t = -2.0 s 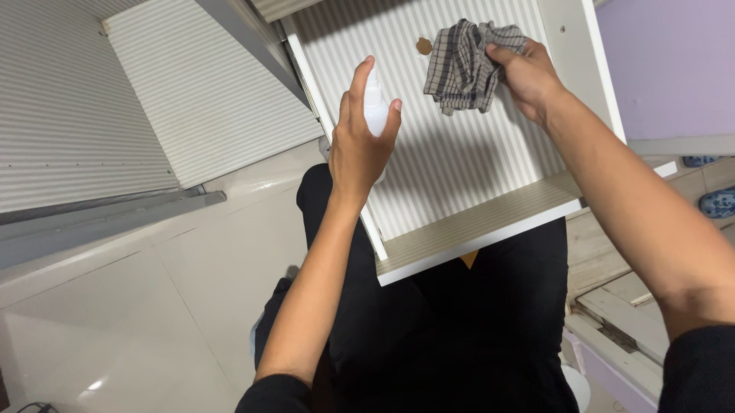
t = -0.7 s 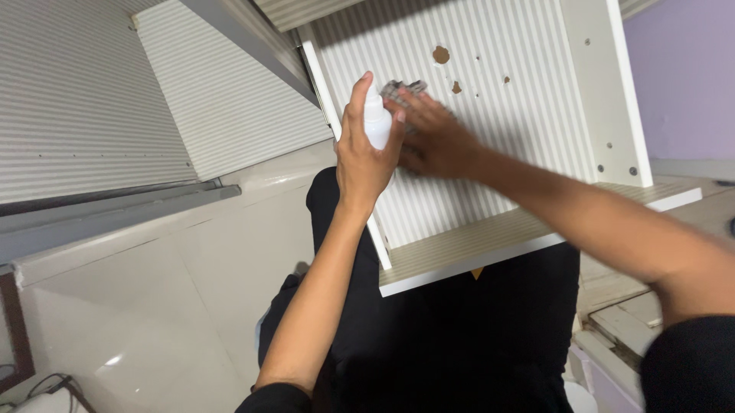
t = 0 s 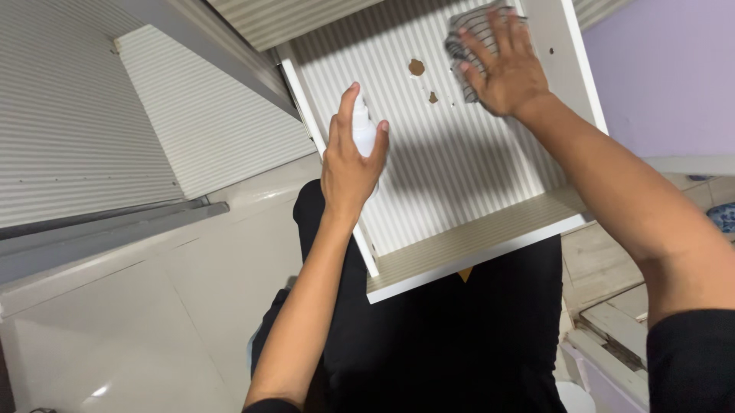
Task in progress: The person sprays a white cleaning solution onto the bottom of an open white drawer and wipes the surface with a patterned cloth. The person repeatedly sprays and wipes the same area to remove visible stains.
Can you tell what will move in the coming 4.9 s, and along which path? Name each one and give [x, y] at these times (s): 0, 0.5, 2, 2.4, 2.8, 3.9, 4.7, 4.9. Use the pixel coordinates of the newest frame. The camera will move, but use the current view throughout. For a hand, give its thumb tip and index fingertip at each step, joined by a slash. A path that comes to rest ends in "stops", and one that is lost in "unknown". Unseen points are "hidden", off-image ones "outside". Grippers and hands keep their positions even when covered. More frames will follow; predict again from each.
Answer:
white spray bottle: [364, 138] [370, 136] [491, 99] [467, 106] [478, 112] [317, 256] [345, 231] [345, 234]
gray checkered cloth: [475, 44] [498, 153] [557, 23] [537, 8] [562, 148] [542, 232] [523, 234] [507, 240]
left hand: [385, 125]/[351, 83] [390, 127]/[361, 81] [508, 95]/[505, 51] [485, 103]/[475, 55] [499, 107]/[486, 59] [352, 234]/[301, 195] [373, 225]/[344, 187] [376, 224]/[347, 193]
right hand: [459, 65]/[462, 29] [452, 160]/[466, 139] [554, 61]/[543, 22] [544, 38]/[540, 10] [560, 166]/[562, 161] [524, 235]/[533, 234] [505, 226]/[533, 231] [489, 234]/[512, 234]

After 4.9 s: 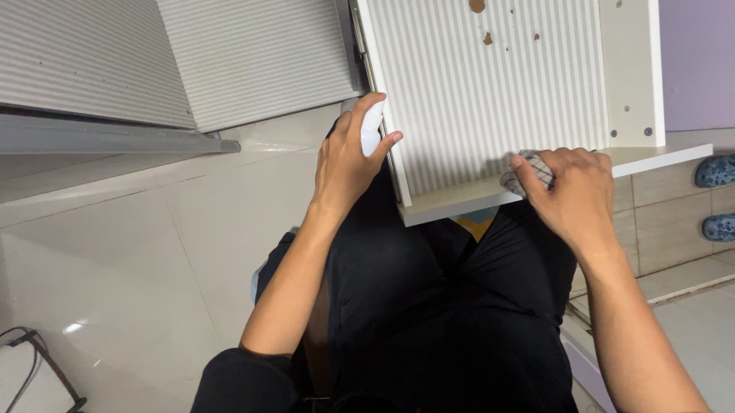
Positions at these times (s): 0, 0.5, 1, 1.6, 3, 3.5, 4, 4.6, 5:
white spray bottle: [370, 139] [362, 130] [360, 116] [351, 98] [338, 99] [331, 89] [330, 85] [380, 67] [443, 56]
gray checkered cloth: [528, 172] [506, 171] [414, 178] [389, 148] [402, 167] [398, 33] [513, 30] [520, 49] [502, 56]
left hand: [402, 134]/[381, 93] [395, 122]/[371, 87] [392, 108]/[370, 70] [383, 83]/[355, 42] [368, 79]/[335, 33] [362, 68]/[325, 20] [361, 61]/[319, 17] [414, 49]/outside [476, 45]/outside
right hand: [513, 162]/[533, 170] [489, 161]/[507, 168] [397, 167]/[421, 185] [381, 155]/[405, 118] [383, 166]/[396, 156] [381, 72]/[370, 28] [494, 58]/[479, 21] [507, 74]/[502, 42] [478, 49]/[493, 34]

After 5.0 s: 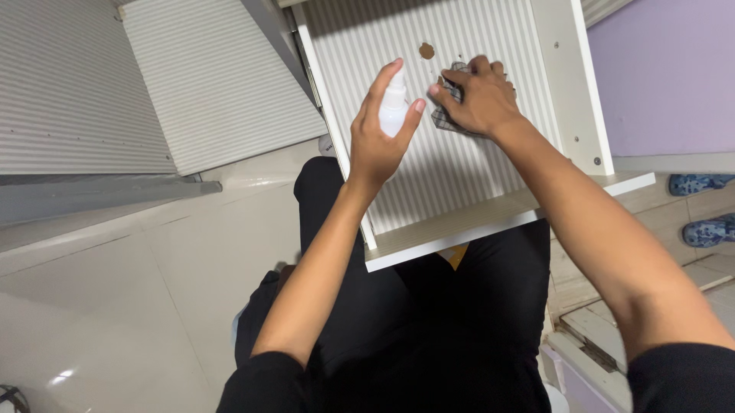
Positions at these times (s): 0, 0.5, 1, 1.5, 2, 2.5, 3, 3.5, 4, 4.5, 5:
white spray bottle: [392, 118] [395, 114] [397, 112] [407, 95] [422, 84] [369, 80] [362, 81] [366, 82] [356, 108] [289, 147] [342, 180]
gray checkered cloth: [458, 98] [468, 101] [477, 95] [479, 117] [481, 115] [425, 61] [451, 145] [494, 31] [505, 160] [392, 218] [589, 169]
left hand: [421, 106]/[397, 63] [422, 100]/[400, 61] [422, 102]/[402, 63] [423, 96]/[410, 40] [434, 88]/[431, 35] [389, 65]/[354, 18] [381, 63]/[343, 26] [387, 66]/[353, 24] [386, 93]/[345, 51] [317, 123]/[257, 88] [384, 172]/[349, 121]
right hand: [434, 94]/[449, 78] [441, 87]/[446, 75] [459, 140]/[446, 106] [468, 162]/[465, 98] [471, 159]/[466, 97] [409, 99]/[411, 45] [429, 171]/[436, 141] [469, 51]/[504, 13] [495, 177]/[500, 176] [377, 217]/[387, 217] [578, 183]/[605, 183]

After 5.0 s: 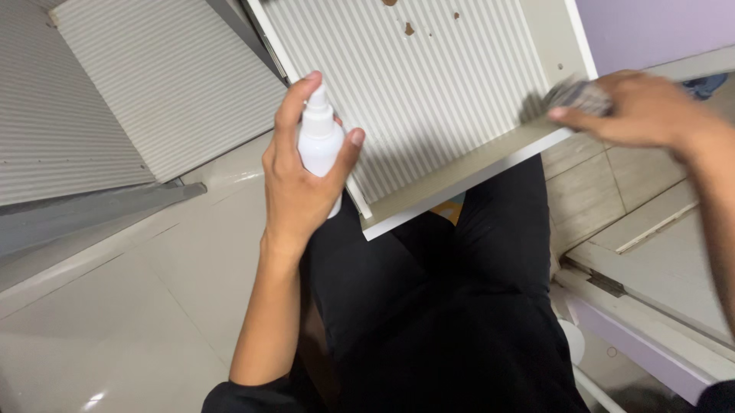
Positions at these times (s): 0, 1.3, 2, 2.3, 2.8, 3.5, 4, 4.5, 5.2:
white spray bottle: [320, 149] [343, 134] [413, 55] [483, 42] [517, 46] [521, 54] [433, 34] [415, 38] [341, 93]
gray checkered cloth: [578, 100] [410, 168] [425, 170] [635, 42] [692, 10] [650, 9] outside outside [501, 119]
left hand: [363, 134]/[314, 83] [381, 121]/[355, 58] [452, 58]/outside [509, 38]/outside [543, 45]/outside [546, 59]/[557, 11] [461, 25]/outside [439, 29]/outside [374, 78]/[330, 22]
right hand: [568, 116]/[596, 112] [403, 179]/[442, 173] [420, 168]/[446, 175] outside/[636, 12] outside outside/[650, 15] [541, 18]/outside outside [490, 117]/[499, 126]

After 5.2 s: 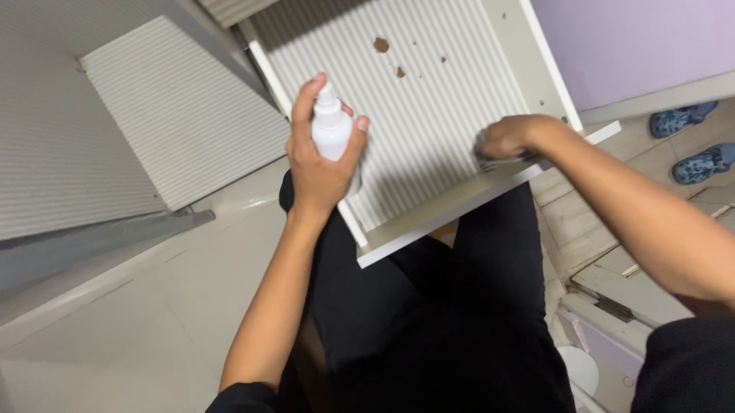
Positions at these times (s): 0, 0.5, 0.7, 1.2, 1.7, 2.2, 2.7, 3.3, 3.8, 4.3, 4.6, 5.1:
white spray bottle: [333, 138] [323, 167] [324, 168] [318, 171] [323, 176] [335, 192] [348, 194] [370, 183] [377, 166] [369, 158] [365, 153] [363, 151]
gray checkered cloth: [494, 151] [388, 183] [388, 183] [388, 183] [466, 135] [395, 218] [501, 145] [526, 142] [415, 196] [455, 166] [464, 159] [435, 171]
left hand: [363, 123]/[321, 79] [354, 151]/[310, 112] [354, 151]/[313, 110] [345, 151]/[301, 112] [354, 158]/[309, 117] [364, 173]/[325, 129] [377, 176]/[342, 133] [402, 170]/[371, 123] [408, 155]/[378, 107] [401, 146]/[365, 100] [395, 145]/[362, 99] [395, 143]/[362, 97]
right hand: [483, 150]/[493, 158] [418, 245]/[398, 224] [407, 351]/[378, 322] [398, 195]/[384, 164] [475, 140]/[465, 115] [383, 224]/[417, 214] [495, 141]/[520, 137] [521, 147]/[533, 133] [413, 220]/[417, 198] [447, 185]/[469, 178] [462, 178]/[466, 173] [433, 192]/[455, 181]

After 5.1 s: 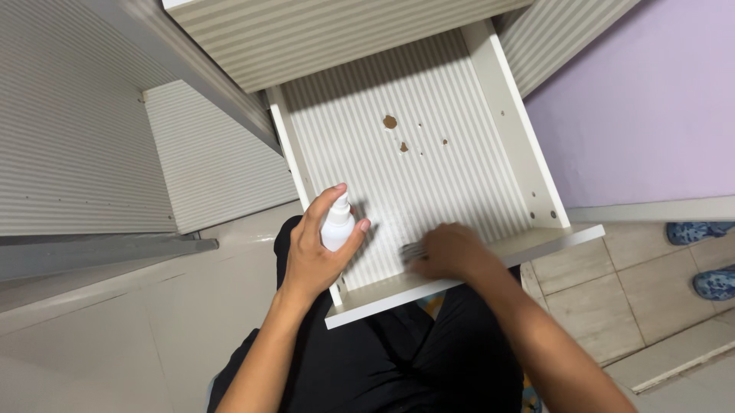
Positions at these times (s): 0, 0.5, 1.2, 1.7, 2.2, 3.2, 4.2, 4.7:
white spray bottle: [336, 233] [334, 234] [298, 281] [253, 312] [240, 322] [219, 293] [229, 274] [242, 262]
gray checkered cloth: [415, 252] [512, 233] [535, 240] [333, 319] [459, 281] [301, 160] [304, 158] [334, 286]
left hand: [369, 228]/[343, 186] [366, 228]/[335, 185] [332, 266]/[291, 233] [288, 290]/[239, 268] [274, 300]/[225, 274] [252, 273]/[199, 249] [258, 255]/[212, 223] [270, 241]/[219, 215]
right hand: [411, 272]/[436, 263] [501, 244]/[528, 252] [525, 255]/[536, 236] [335, 343]/[328, 316] [460, 304]/[462, 274] [303, 166]/[313, 143] [301, 151]/[314, 141] [324, 289]/[340, 266]

